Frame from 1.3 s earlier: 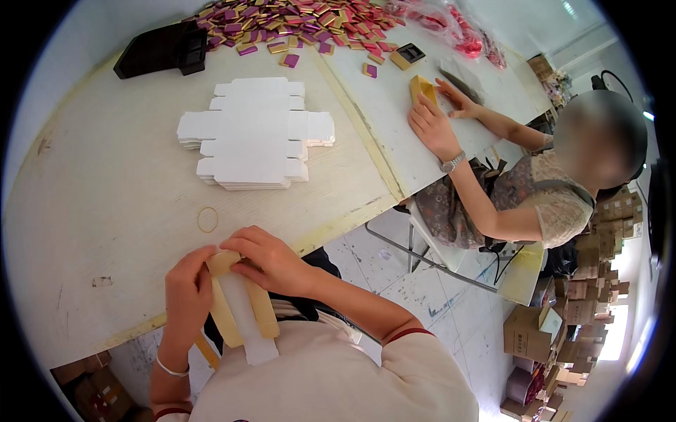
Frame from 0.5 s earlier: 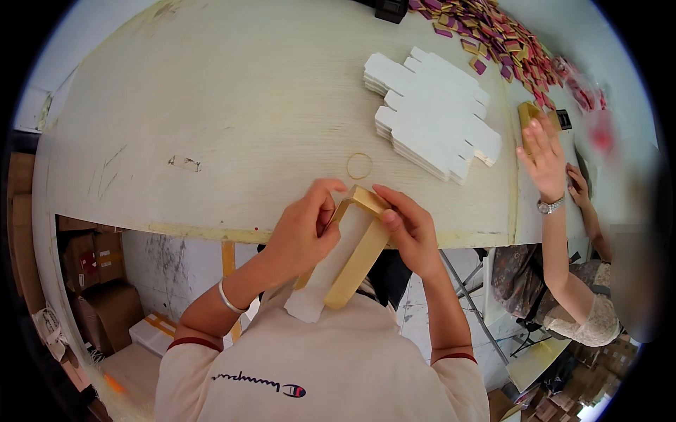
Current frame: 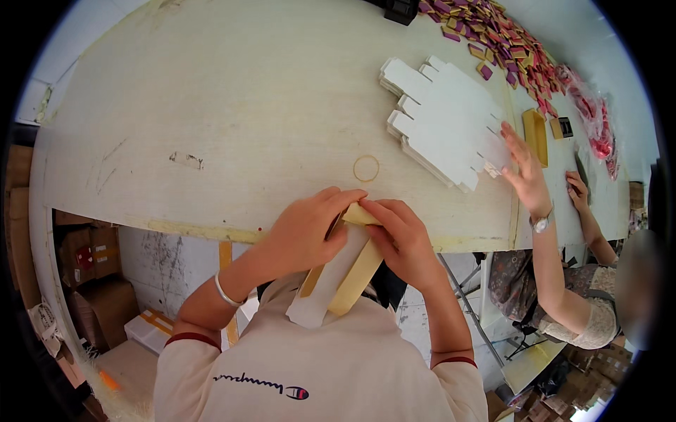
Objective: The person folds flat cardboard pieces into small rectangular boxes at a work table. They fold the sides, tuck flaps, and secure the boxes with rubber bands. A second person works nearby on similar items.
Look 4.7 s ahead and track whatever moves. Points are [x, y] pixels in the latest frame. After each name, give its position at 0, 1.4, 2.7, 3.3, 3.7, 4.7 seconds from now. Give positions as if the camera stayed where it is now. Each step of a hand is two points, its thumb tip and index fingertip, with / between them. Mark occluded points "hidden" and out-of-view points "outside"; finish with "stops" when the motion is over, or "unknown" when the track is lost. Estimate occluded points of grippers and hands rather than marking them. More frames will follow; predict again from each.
gold and white cardboard box: [338, 264] [328, 248] [321, 246] [331, 248] [335, 249] [338, 243]
left hand: [348, 225]/[357, 203] [333, 206]/[331, 190] [322, 189]/[318, 181] [312, 198]/[321, 191] [322, 194]/[326, 189] [334, 222]/[331, 179]
right hand: [374, 229]/[364, 202] [361, 203]/[363, 203] [341, 195]/[344, 184] [350, 197]/[351, 194] stops

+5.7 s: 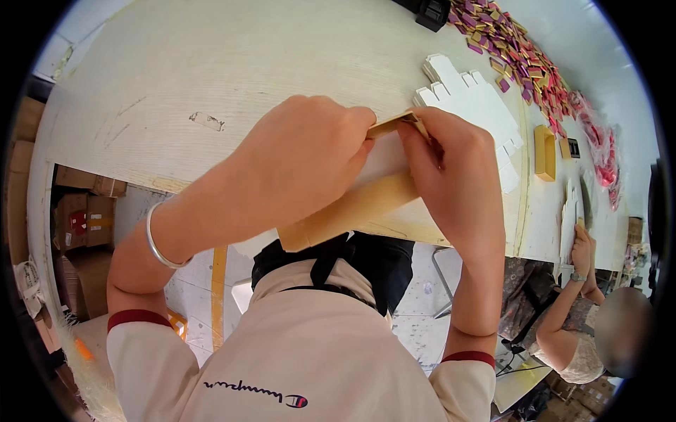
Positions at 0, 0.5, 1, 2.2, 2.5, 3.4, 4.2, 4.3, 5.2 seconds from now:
gold and white cardboard box: [354, 188] [350, 196] [350, 201] [360, 136] [377, 126] [411, 167] [385, 132] [373, 145] [366, 181]
left hand: [359, 145]/[351, 138] [358, 167]/[357, 162] [353, 175]/[352, 167] [339, 182]/[333, 104] [350, 166]/[328, 94] [362, 167]/[357, 128] [351, 144]/[360, 118] [343, 127]/[353, 105] [367, 150]/[382, 137]
right hand: [408, 132]/[417, 143] [392, 170]/[398, 169] [381, 175]/[389, 174] [375, 176]/[387, 171] [372, 158]/[385, 146] [370, 229]/[388, 179] [373, 160]/[385, 138] [428, 183]/[484, 161] [380, 191]/[379, 185]

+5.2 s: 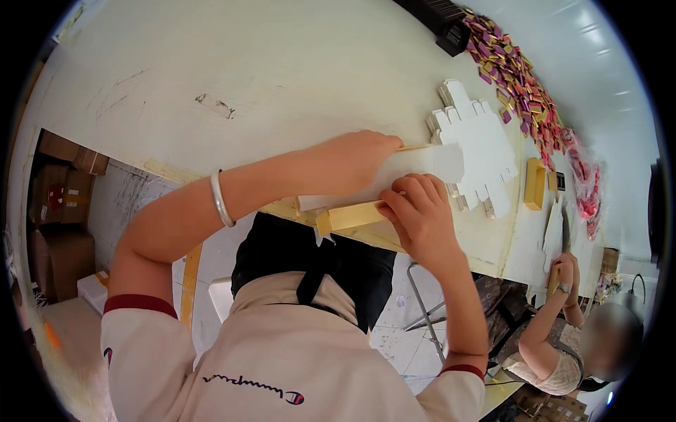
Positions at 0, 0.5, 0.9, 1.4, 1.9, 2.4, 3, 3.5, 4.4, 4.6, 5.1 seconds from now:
gold and white cardboard box: [375, 192] [362, 202] [360, 201] [354, 189] [346, 189] [360, 186] [360, 177] [362, 175] [362, 176] [365, 175] [368, 173]
left hand: [379, 161]/[394, 151] [378, 170]/[396, 158] [365, 166]/[390, 152] [363, 162]/[375, 161] [351, 166]/[370, 163] [296, 203]/[308, 195] [315, 244]/[325, 223] [324, 242]/[324, 229] [313, 228]/[318, 222] [322, 236]/[339, 230] [340, 238]/[351, 211]
right hand: [388, 203]/[390, 197] [372, 205]/[376, 199] [375, 209]/[375, 204] [381, 203]/[383, 198] [369, 194]/[380, 190] [389, 198]/[390, 185] [360, 235]/[352, 225] [362, 244]/[358, 231] [351, 250]/[353, 239] [349, 247]/[352, 237] [360, 226]/[369, 220]

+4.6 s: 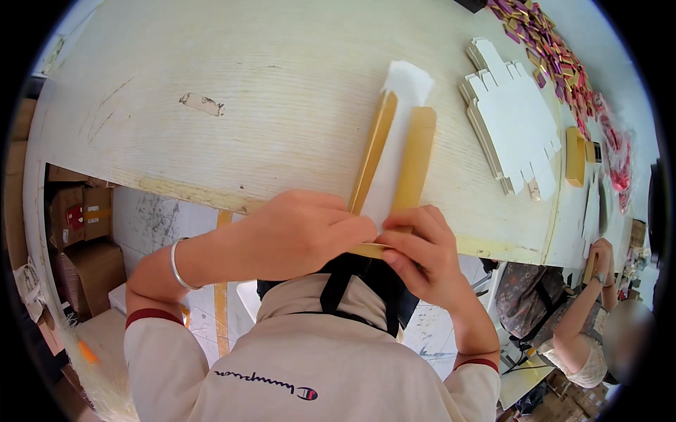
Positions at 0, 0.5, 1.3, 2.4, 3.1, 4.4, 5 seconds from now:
gold and white cardboard box: [392, 164] [396, 161] [408, 165] [399, 177] [395, 203] [378, 218] [392, 223]
left hand: [347, 241]/[366, 235] [367, 243]/[379, 214] [363, 232]/[372, 222] [340, 233]/[356, 228] [334, 237]/[342, 214] [328, 236]/[347, 229] [331, 241]/[343, 234]
right hand: [379, 252]/[381, 240] [390, 226]/[401, 218] [377, 243]/[386, 224] [377, 254]/[381, 238] [352, 235]/[359, 226] [406, 214]/[403, 206] [404, 265]/[405, 247]

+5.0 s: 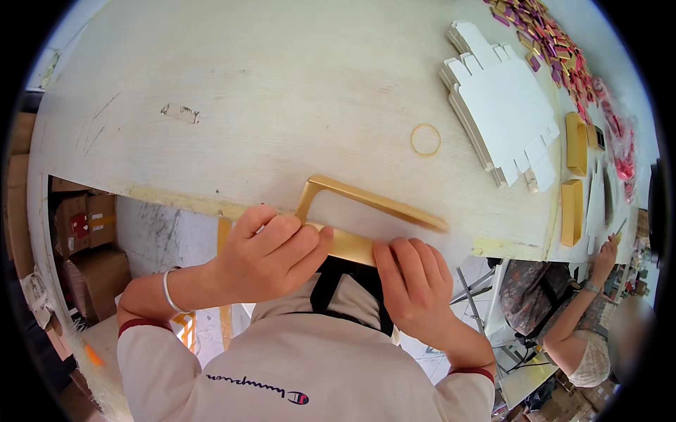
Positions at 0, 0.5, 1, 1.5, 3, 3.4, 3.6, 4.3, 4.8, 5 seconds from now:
gold and white cardboard box: [370, 222] [360, 234] [366, 212] [369, 209] [359, 195] [340, 210] [345, 222] [343, 225] [344, 231] [345, 225]
left hand: [306, 242]/[318, 235] [310, 251]/[333, 248] [334, 243]/[331, 245] [328, 230]/[327, 230] [326, 219]/[320, 202] [301, 179]/[301, 148] [311, 182]/[316, 143] [307, 153]/[297, 152] [296, 161]/[297, 154] [300, 167]/[314, 150]
right hand: [387, 265]/[386, 246] [362, 276]/[367, 250] [364, 238]/[371, 232] [364, 257]/[365, 246] [382, 186]/[368, 161] [370, 207]/[379, 197] [347, 180]/[356, 164] [354, 155]/[346, 147] [353, 162]/[350, 165] [354, 155]/[349, 158]

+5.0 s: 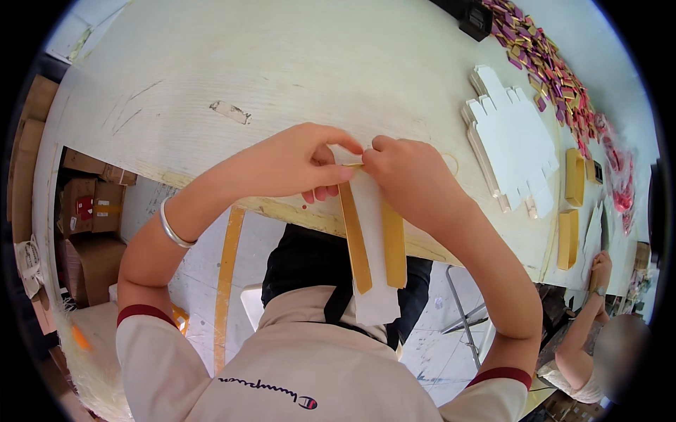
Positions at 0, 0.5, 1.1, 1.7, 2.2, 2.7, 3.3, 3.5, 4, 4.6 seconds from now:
gold and white cardboard box: [373, 234] [386, 236] [383, 184] [368, 207] [388, 200] [392, 189] [390, 193] [391, 195] [393, 199] [391, 201]
left hand: [342, 178]/[353, 165] [353, 179]/[358, 176] [358, 179]/[369, 148] [388, 161]/[372, 154] [368, 161]/[422, 125] [371, 135]/[436, 116] [368, 143]/[421, 119] [370, 151]/[421, 121] [378, 159]/[424, 119] [395, 175]/[412, 150]
right hand: [386, 174]/[381, 176] [384, 183]/[379, 177] [408, 165]/[417, 164] [437, 152]/[432, 140] [460, 155]/[452, 152] [455, 156]/[448, 144] [457, 169]/[447, 142] [458, 171]/[447, 144] [460, 165]/[449, 142] [443, 175]/[440, 143]

